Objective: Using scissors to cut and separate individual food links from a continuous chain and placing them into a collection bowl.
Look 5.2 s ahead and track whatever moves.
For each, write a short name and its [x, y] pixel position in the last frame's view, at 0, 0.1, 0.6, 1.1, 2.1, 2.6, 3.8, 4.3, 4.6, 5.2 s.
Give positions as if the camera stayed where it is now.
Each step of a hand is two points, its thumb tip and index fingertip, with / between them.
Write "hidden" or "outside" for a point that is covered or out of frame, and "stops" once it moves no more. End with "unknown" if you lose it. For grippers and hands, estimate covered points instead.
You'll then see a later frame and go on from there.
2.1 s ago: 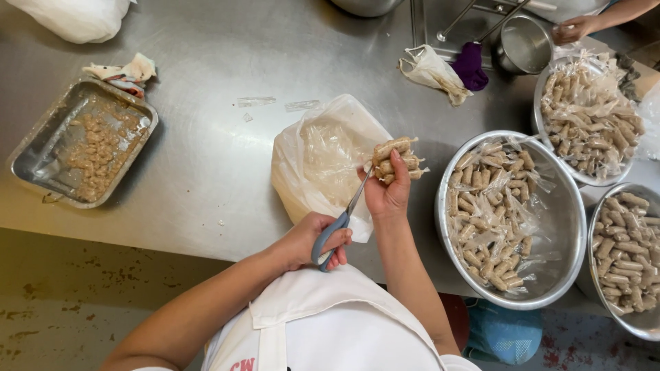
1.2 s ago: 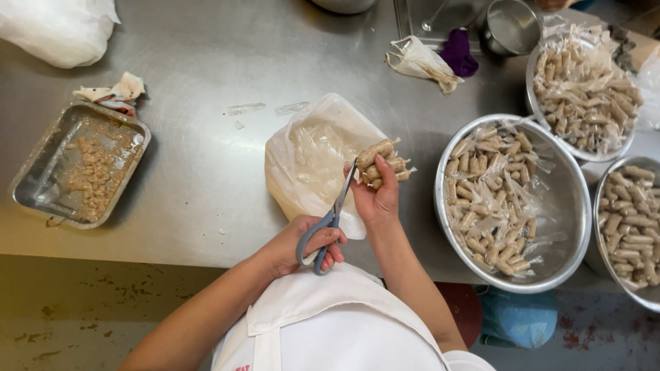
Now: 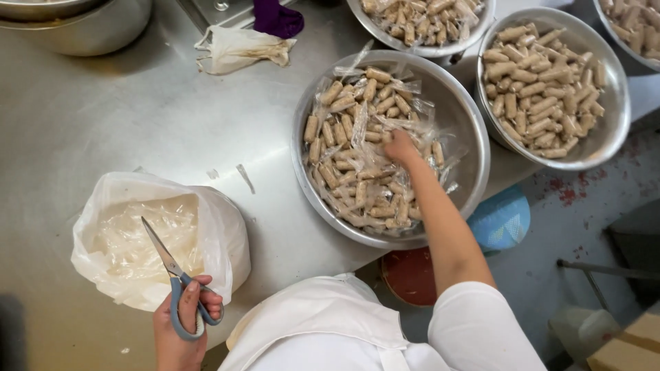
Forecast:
blue-handled scissors: [178, 277] [177, 277] [175, 269] [189, 257] [187, 278] [120, 329] [161, 320] [162, 322] [149, 324] [149, 334]
bunch of sausage links: hidden hidden [366, 81] [380, 111] [347, 140] [348, 138] [204, 227] [189, 235] [187, 246] [191, 241]
left hand: [192, 282]/[209, 281] [191, 279]/[208, 280] [195, 272]/[207, 272] [208, 263]/[217, 263] [207, 286]/[214, 283] [145, 342]/[155, 338] [172, 352]/[163, 343] [174, 350]/[166, 348] [160, 355]/[160, 356] [159, 367]/[158, 365]
right hand: [389, 148]/[392, 136] [402, 115]/[401, 108] [382, 82]/[369, 78] [386, 116]/[379, 110] [344, 158]/[354, 129] [329, 140]/[340, 124] [201, 256]/[192, 218] [189, 272]/[183, 231] [186, 278]/[178, 236] [196, 265]/[187, 232]

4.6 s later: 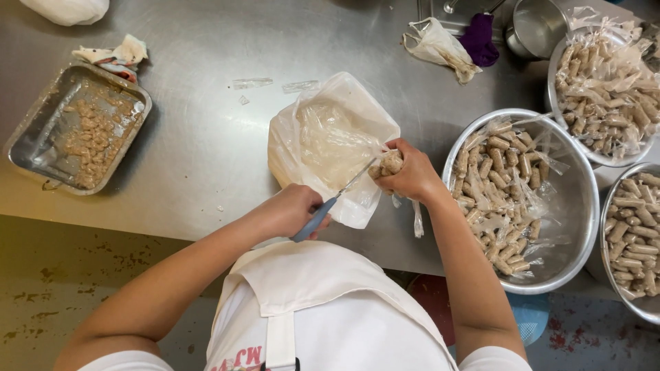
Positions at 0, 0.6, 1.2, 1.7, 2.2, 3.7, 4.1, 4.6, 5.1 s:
blue-handled scissors: [333, 200] [326, 207] [328, 207] [321, 203] [329, 187] [351, 201] [346, 200] [341, 199] [323, 204]
bunch of sausage links: [389, 164] [387, 162] [375, 165] [374, 170] [412, 137] [406, 139] [401, 147] [396, 152] [372, 181]
left hand: [332, 227]/[321, 229] [324, 236]/[313, 234] [327, 235]/[320, 235] [320, 231]/[314, 233] [332, 213]/[338, 217] [362, 220]/[359, 233] [356, 219]/[352, 229] [350, 216]/[348, 229] [306, 231]/[300, 219]
right hand: [374, 186]/[381, 152] [380, 182]/[384, 153] [373, 182]/[379, 160] [372, 186]/[377, 164] [401, 134]/[411, 124] [416, 123]/[408, 121] [410, 130]/[404, 131] [397, 141]/[406, 140] [351, 185]/[360, 163]

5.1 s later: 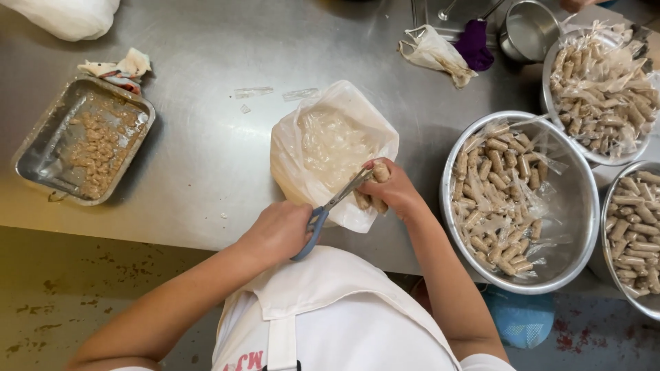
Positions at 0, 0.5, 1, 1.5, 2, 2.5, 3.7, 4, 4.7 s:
blue-handled scissors: [325, 209] [318, 208] [302, 200] [369, 224] [324, 221] [322, 218] [341, 175] [301, 168] [290, 111]
bunch of sausage links: [373, 185] [356, 193] [438, 212] [424, 218] [371, 210] [364, 213] outside hidden hidden
left hand: [310, 236]/[303, 225] [319, 235]/[304, 230] [307, 220]/[305, 221] [359, 245]/[356, 231] [314, 249]/[303, 245] [320, 244]/[306, 248] [347, 196]/[344, 194] [315, 191]/[308, 187] [299, 137]/[283, 113]
right hand: [353, 189]/[361, 168] [348, 204]/[352, 180] [437, 202]/[437, 192] [416, 220]/[405, 202] [360, 223]/[351, 205] [353, 225]/[347, 209] outside [388, 153]/[389, 144] [339, 160]/[335, 152]

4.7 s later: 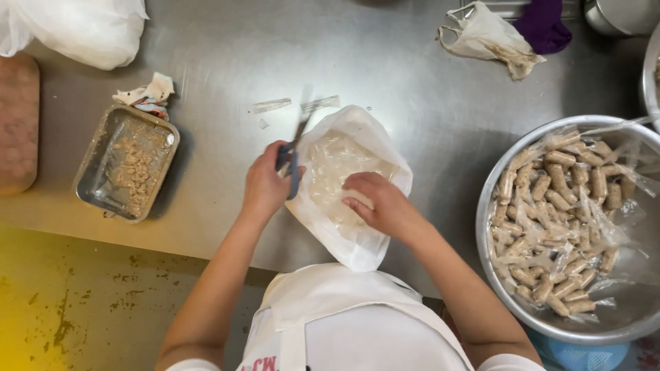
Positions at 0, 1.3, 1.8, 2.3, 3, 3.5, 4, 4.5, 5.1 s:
blue-handled scissors: [294, 144] [376, 123] [349, 189] [351, 208] [376, 213] [413, 213] [417, 222] [386, 280] [329, 256]
bunch of sausage links: hidden hidden hidden hidden [598, 162] [566, 173] [566, 193] [597, 217] [405, 214]
left hand: [304, 172]/[287, 146] [360, 151]/[369, 120] [343, 218]/[351, 185] [350, 235]/[349, 206] [383, 240]/[375, 211] [412, 239]/[410, 209] [414, 246]/[417, 217] [405, 296]/[402, 271] [330, 283]/[318, 273]
right hand: [345, 199]/[342, 188] [350, 257]/[343, 239] [524, 237]/[523, 232] [563, 257]/[556, 251] [588, 178]/[598, 170] [564, 199]/[567, 179] [556, 212]/[579, 186] [568, 218]/[591, 208] [394, 230]/[398, 207]

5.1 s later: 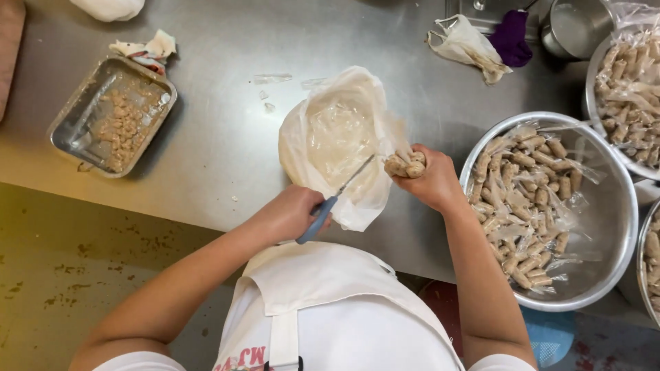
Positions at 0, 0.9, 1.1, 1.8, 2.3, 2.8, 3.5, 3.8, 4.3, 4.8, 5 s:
blue-handled scissors: [332, 200] [327, 205] [329, 206] [318, 198] [354, 219] [353, 212] [342, 209] [341, 211] [340, 208] [335, 213] [333, 209]
bunch of sausage links: [405, 164] [378, 161] [377, 161] [367, 175] [431, 132] [415, 140] [409, 149] [405, 153] [399, 157] [395, 159] [387, 162]
left hand: [333, 224]/[318, 219] [323, 232]/[318, 231] [324, 233]/[319, 232] [316, 220]/[314, 223] [355, 245]/[354, 254] [357, 238]/[353, 245] [346, 230]/[342, 239] [349, 231]/[346, 243] [346, 224]/[348, 238] [339, 235]/[341, 243] [337, 231]/[339, 239]
right hand: [395, 178]/[399, 159] [391, 173]/[392, 159] [392, 174]/[392, 160] [385, 179]/[379, 171] [426, 127]/[430, 113] [410, 136]/[409, 125] [409, 141]/[405, 134] [405, 144]/[402, 137] [401, 146]/[395, 138] [399, 147]/[394, 142] [391, 149]/[387, 145]

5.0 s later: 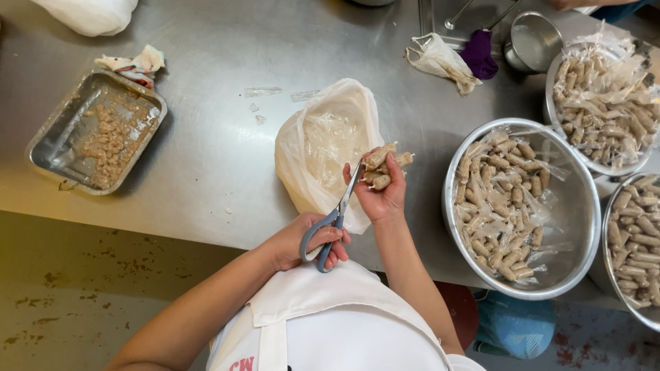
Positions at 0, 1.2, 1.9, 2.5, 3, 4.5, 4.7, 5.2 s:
blue-handled scissors: [339, 212] [359, 180] [386, 185] [413, 192] [417, 192] [410, 187] [402, 192] [369, 206]
bunch of sausage links: [384, 167] outside hidden hidden hidden hidden hidden hidden
bunch of sausage links: hidden hidden hidden hidden [509, 206] [532, 193] [548, 194] [442, 164]
left hand: [345, 233]/[346, 241] [366, 191]/[364, 200] [397, 194]/[391, 203] [422, 204]/[417, 211] [428, 204]/[421, 210] [420, 201]/[414, 206] [412, 206]/[407, 209] [377, 232]/[360, 221]
right hand: [388, 155]/[382, 151] outside [531, 213]/[526, 203] [505, 208]/[506, 189] [514, 226]/[512, 200] [522, 202]/[528, 195] [550, 195]/[543, 179] [425, 186]/[434, 160]

